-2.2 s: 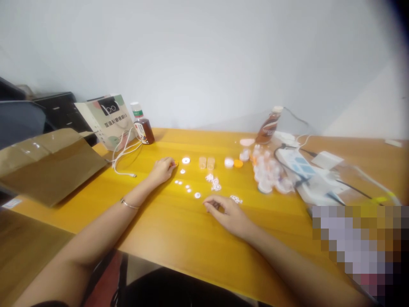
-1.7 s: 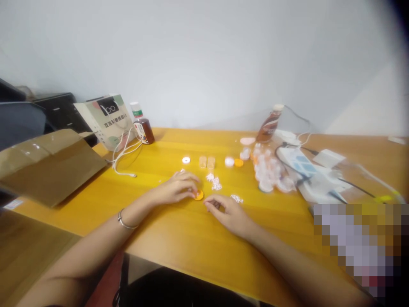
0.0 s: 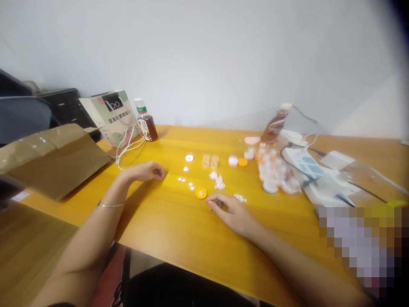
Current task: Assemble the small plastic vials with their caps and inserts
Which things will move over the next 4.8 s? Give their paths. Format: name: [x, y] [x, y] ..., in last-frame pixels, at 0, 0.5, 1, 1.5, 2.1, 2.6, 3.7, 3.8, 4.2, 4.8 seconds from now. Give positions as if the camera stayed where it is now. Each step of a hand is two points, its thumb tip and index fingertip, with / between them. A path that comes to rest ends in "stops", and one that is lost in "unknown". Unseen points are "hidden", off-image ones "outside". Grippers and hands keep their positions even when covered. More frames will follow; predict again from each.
orange plastic cap: [201, 194] [201, 194] [201, 194] [201, 194] [202, 196] [210, 202] stops
left hand: [161, 179]/[162, 179] [160, 178]/[162, 180] [159, 179]/[162, 181] [164, 179]/[167, 178] [199, 194]/[203, 191] [205, 201]/[210, 200] [198, 205]/[208, 200] stops
right hand: [210, 203]/[207, 206] [211, 202]/[207, 206] [211, 203]/[207, 205] [211, 202]/[208, 204] [205, 201]/[202, 191] [209, 208]/[207, 195] [212, 207]/[209, 204] stops

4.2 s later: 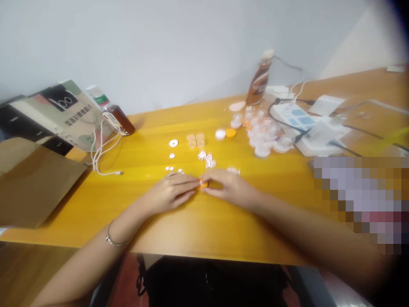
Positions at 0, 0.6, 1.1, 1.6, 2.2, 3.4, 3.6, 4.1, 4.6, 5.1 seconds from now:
small white plastic insert: hidden hidden hidden hidden [183, 174] hidden hidden [201, 186] stops
left hand: [192, 193]/[203, 185] [190, 193]/[203, 184] [190, 193]/[203, 184] [190, 194]/[203, 184] [179, 171]/[182, 167] [196, 188]/[199, 186] [196, 187]/[197, 188] [193, 193]/[198, 190] [192, 190]/[201, 186] [184, 175]/[186, 173]

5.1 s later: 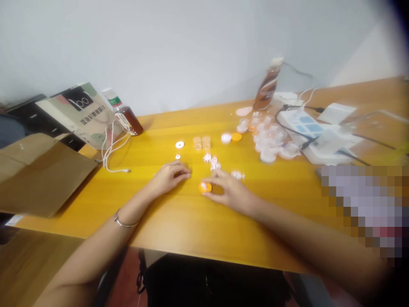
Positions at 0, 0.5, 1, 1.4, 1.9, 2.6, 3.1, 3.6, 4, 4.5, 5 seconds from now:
orange plastic cap: [206, 188] [205, 189] [208, 190] [208, 189] [208, 189] [207, 185] [205, 181] [207, 179] [206, 178] [206, 176] [205, 180]
left hand: [189, 176]/[191, 174] [186, 176]/[188, 175] [200, 196]/[205, 194] [199, 193]/[205, 195] [200, 198]/[205, 197] [202, 188]/[204, 186] [197, 181]/[199, 178] [202, 183]/[202, 180] [203, 183]/[201, 186] [196, 176]/[197, 175] [226, 141]/[225, 140]
right hand: [206, 192]/[202, 185] [207, 200]/[204, 185] [208, 196]/[205, 189] [208, 197]/[206, 190] [207, 196]/[206, 190] [205, 192]/[202, 183] [207, 190]/[203, 176] [206, 187]/[207, 177] [206, 186]/[208, 177] [206, 184]/[208, 174] [207, 186]/[205, 174]

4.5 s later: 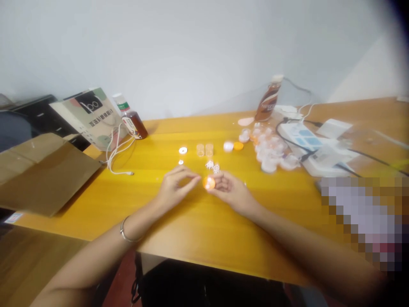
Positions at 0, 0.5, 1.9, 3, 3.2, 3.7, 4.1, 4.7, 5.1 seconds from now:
translucent white plastic cap: [228, 147] [230, 146] [200, 179] [206, 182] [206, 183] [208, 184] stops
left hand: [199, 182]/[200, 181] [229, 150]/[227, 149] [198, 179]/[204, 173] [208, 185]/[208, 182] [209, 186]/[208, 183] [210, 184]/[208, 182] [208, 188]/[211, 184] stops

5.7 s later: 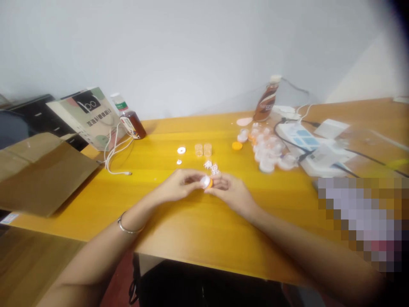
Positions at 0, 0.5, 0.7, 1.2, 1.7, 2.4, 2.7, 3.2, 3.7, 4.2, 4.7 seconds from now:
translucent white plastic cap: [204, 182] [205, 182] [206, 184] [194, 178] [190, 186] [190, 186] [191, 186] [200, 178] [202, 180] [204, 183] [206, 185]
left hand: [206, 185]/[211, 181] [203, 187]/[208, 182] [202, 188]/[209, 182] [196, 185]/[199, 179] [202, 185]/[203, 176] [206, 187]/[212, 185] [196, 197]/[202, 183] [199, 182]/[202, 172] [201, 187]/[204, 176] [203, 189]/[206, 180] [201, 190]/[208, 182]
right hand: [206, 191]/[207, 182] [207, 192]/[206, 183] [206, 192]/[206, 184] [207, 187]/[212, 177] [208, 187]/[215, 176] [209, 186]/[218, 177] [209, 183]/[218, 175] [210, 185]/[211, 178] [209, 189]/[209, 181] [209, 191]/[205, 182] [208, 192]/[203, 182]

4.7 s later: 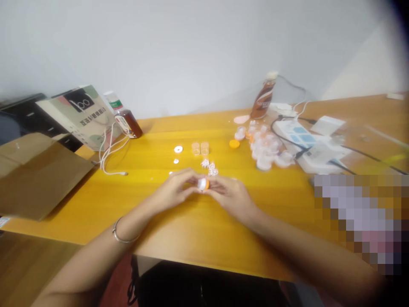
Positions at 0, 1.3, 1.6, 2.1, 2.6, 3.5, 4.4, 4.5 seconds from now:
left hand: [198, 189]/[205, 182] [201, 191]/[204, 184] [202, 191]/[202, 185] [206, 194]/[207, 176] [202, 188]/[210, 176] [201, 190]/[206, 184] [207, 189]/[207, 185] [205, 185]/[206, 183]
right hand: [205, 192]/[199, 182] [205, 192]/[207, 177] [207, 191]/[206, 178] [208, 180]/[205, 177] [212, 172]/[205, 176] [204, 192]/[199, 179] [203, 191]/[212, 180] [203, 191]/[211, 180]

